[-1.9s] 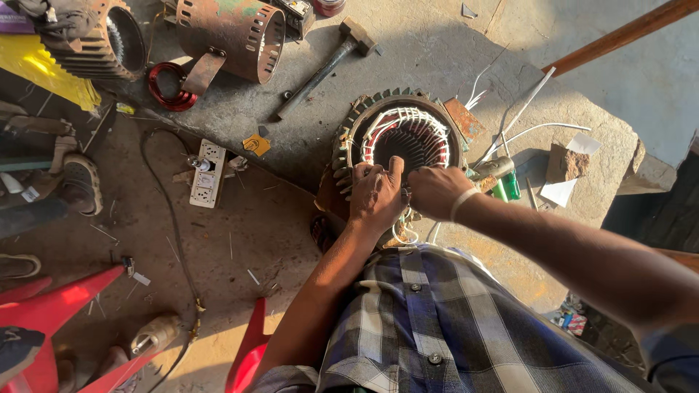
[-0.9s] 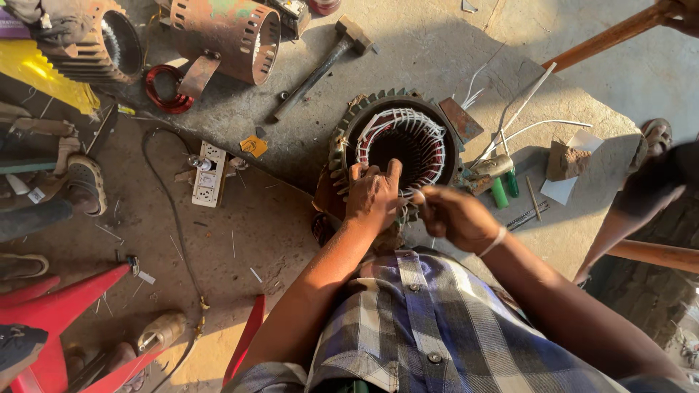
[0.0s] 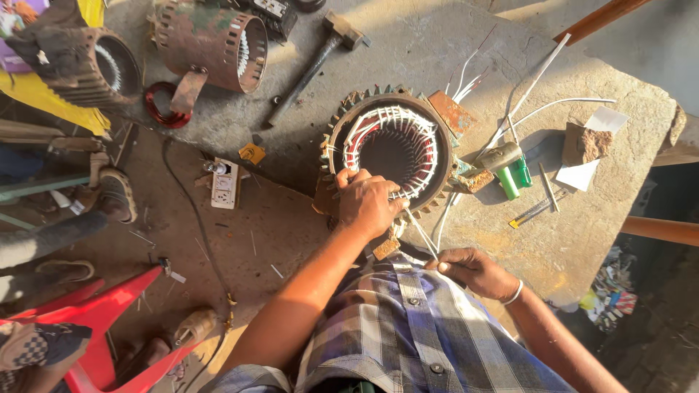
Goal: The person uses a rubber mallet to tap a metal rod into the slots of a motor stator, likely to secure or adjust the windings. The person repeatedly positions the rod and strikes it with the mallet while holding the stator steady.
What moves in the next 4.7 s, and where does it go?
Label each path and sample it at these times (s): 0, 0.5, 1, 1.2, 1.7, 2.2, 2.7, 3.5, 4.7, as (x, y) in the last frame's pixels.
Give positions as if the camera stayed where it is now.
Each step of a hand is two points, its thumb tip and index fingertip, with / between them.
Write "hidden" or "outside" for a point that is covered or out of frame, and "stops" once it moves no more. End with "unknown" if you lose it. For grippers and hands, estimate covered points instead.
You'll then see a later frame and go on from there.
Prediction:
green-handled mallet: (501, 165) (501, 165) (501, 165) (501, 165) (501, 165) (501, 165) (501, 165) (507, 166) (441, 181)
white lacing cord: (421, 233) (416, 203) (414, 199) (419, 196) (412, 197) (412, 201) (429, 192) (413, 183) (409, 162)
left hand: (404, 204)/(395, 191) (413, 197)/(403, 194) (405, 192)/(402, 192) (406, 190)/(404, 191) (397, 189)/(397, 191) (410, 188)/(396, 186) (424, 193)/(424, 191) (383, 163)/(376, 164) (399, 154)/(390, 154)
right hand: (440, 268)/(428, 270) (431, 199)/(432, 197) (413, 188)/(432, 180) (422, 191)/(433, 187) (415, 214)/(420, 208) (422, 182)/(415, 194) (441, 186)/(436, 206) (499, 174)/(514, 168) (450, 198)/(454, 191)

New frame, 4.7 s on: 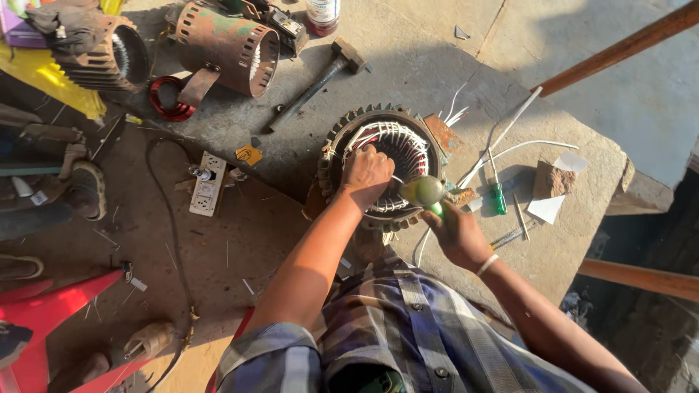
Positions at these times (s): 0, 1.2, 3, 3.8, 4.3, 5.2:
green-handled mallet: (427, 198) (415, 187) (502, 83) (543, 87) (442, 207) (483, 186)
white lacing cord: (398, 180) (429, 234) (431, 235) (425, 235) (405, 223) (392, 211)
left hand: (389, 171)/(381, 171) (436, 262)/(439, 263) (422, 267)/(426, 263) (421, 266)/(424, 263) (400, 250)/(403, 247) (392, 234)/(391, 232)
right hand: (435, 214)/(438, 209) (429, 190)/(434, 185) (484, 142)/(480, 144) (491, 156)/(479, 168) (433, 218)/(444, 210) (436, 185)/(428, 173)

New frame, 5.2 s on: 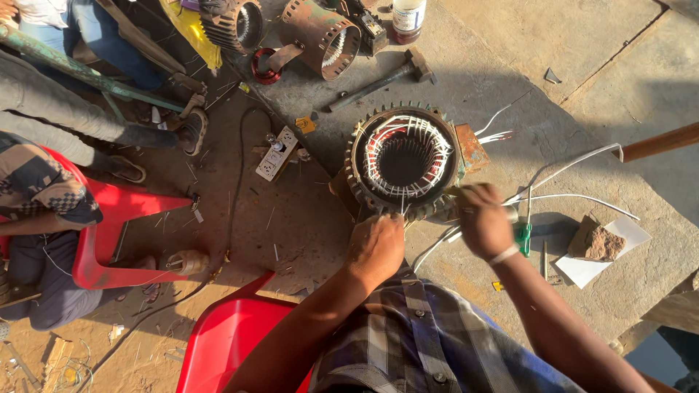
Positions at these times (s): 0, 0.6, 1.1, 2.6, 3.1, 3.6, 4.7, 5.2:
green-handled mallet: (506, 216) (495, 222) (495, 222) (495, 222) (495, 222) (495, 222) (478, 244) (435, 218)
white lacing cord: (403, 209) (391, 223) (388, 228) (413, 186) (424, 192) (417, 196) (431, 209) (421, 193)
left hand: (396, 229)/(396, 228) (415, 181)/(417, 181) (416, 198)/(416, 198) (404, 182)/(411, 182) (413, 170)/(419, 168) (409, 200)/(408, 190) (407, 174)/(402, 185) (413, 175)/(408, 181)
right hand: (460, 204)/(456, 190) (420, 224)/(414, 213) (419, 226)/(417, 219) (418, 187)/(419, 185) (446, 163)/(436, 177) (438, 202)/(427, 215) (477, 275)/(484, 279) (446, 242)/(442, 241)

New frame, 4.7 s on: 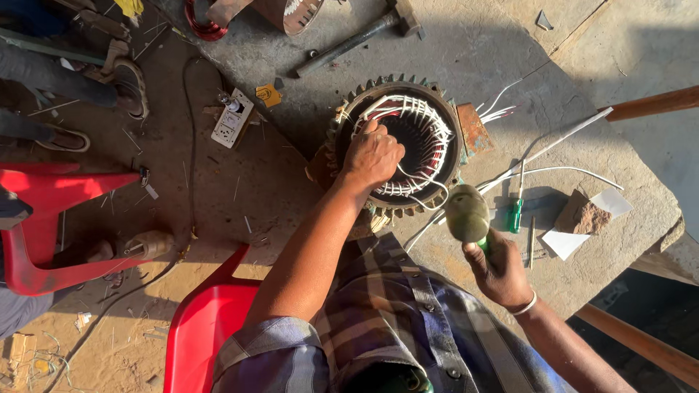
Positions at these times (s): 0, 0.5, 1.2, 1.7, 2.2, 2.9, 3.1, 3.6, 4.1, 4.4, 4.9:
green-handled mallet: (470, 221) (430, 201) (632, 168) (486, 125) (431, 161) (535, 197) (445, 163) (515, 187) (499, 209) stops
white lacing cord: (422, 186) (412, 171) (443, 209) (451, 216) (445, 217) (431, 204) (423, 199) (401, 196) (403, 172) (409, 199) (407, 194)
left hand: (394, 148)/(388, 160) (402, 151)/(396, 158) (427, 244)/(437, 237) (433, 251)/(440, 246) (434, 252)/(439, 247) (413, 239)/(419, 224) (403, 234)/(411, 223) (393, 214)/(397, 209) (398, 172)/(400, 172) (417, 238)/(410, 219) (457, 223)/(464, 221)
right hand: (470, 255)/(475, 254) (441, 226)/(435, 224) (489, 194)/(480, 196) (457, 161)/(462, 158) (445, 185)/(458, 185) (451, 197)/(460, 182) (452, 201)/(466, 194) (502, 204)/(516, 212) (414, 175)/(408, 163) (411, 188)/(406, 180) (424, 209)/(418, 203)

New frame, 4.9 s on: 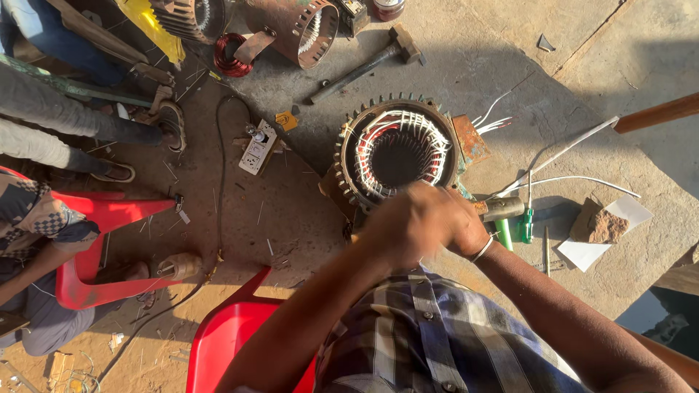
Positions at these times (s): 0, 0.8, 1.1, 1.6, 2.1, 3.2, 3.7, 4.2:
white lacing cord: (411, 202) (410, 196) (413, 204) (408, 195) (411, 190) (420, 184) (412, 157) (452, 195)
left hand: (452, 221)/(460, 220) (411, 190)/(414, 186) (417, 188)/(415, 187) (399, 192)/(406, 193) (413, 197)/(406, 186) (421, 194)/(407, 182) (420, 198)/(412, 188) (405, 174)/(407, 174)
right hand: (429, 217)/(421, 210) (431, 208)/(425, 201) (426, 213)/(422, 207) (433, 210)/(423, 203) (422, 226)/(414, 209) (424, 159)/(414, 167) (428, 99)/(417, 113) (497, 214)/(509, 198)

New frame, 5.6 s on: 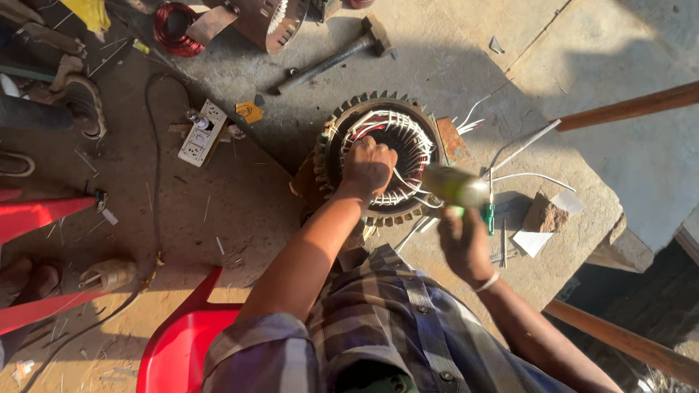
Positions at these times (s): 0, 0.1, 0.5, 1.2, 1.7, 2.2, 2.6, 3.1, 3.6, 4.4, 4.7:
green-handled mallet: (455, 191) (518, 190) (486, 148) (407, 165) (552, 200) (491, 167) (456, 210) (479, 216) stops
white lacing cord: (415, 190) (421, 192) (422, 210) (432, 223) (427, 213) (403, 201) (402, 199) (400, 196) stops
left hand: (388, 158)/(384, 162) (403, 180)/(397, 181) (424, 242)/(426, 239) (425, 251)/(429, 245) (415, 246)/(422, 239) (391, 224)/(399, 222) (396, 172)/(390, 174) (473, 253)/(495, 248) (395, 187)/(401, 184) (407, 178)/(405, 178) (392, 182)/(404, 162)
right hand: (465, 209)/(452, 218) (500, 209)/(489, 213) (470, 186)/(474, 170) (413, 185)/(427, 177) (466, 198)/(470, 184) (475, 193)/(487, 191) (454, 171)/(450, 163) (404, 203)/(401, 196) (415, 208)/(408, 200) (414, 207)/(406, 199) (413, 213)/(408, 205)

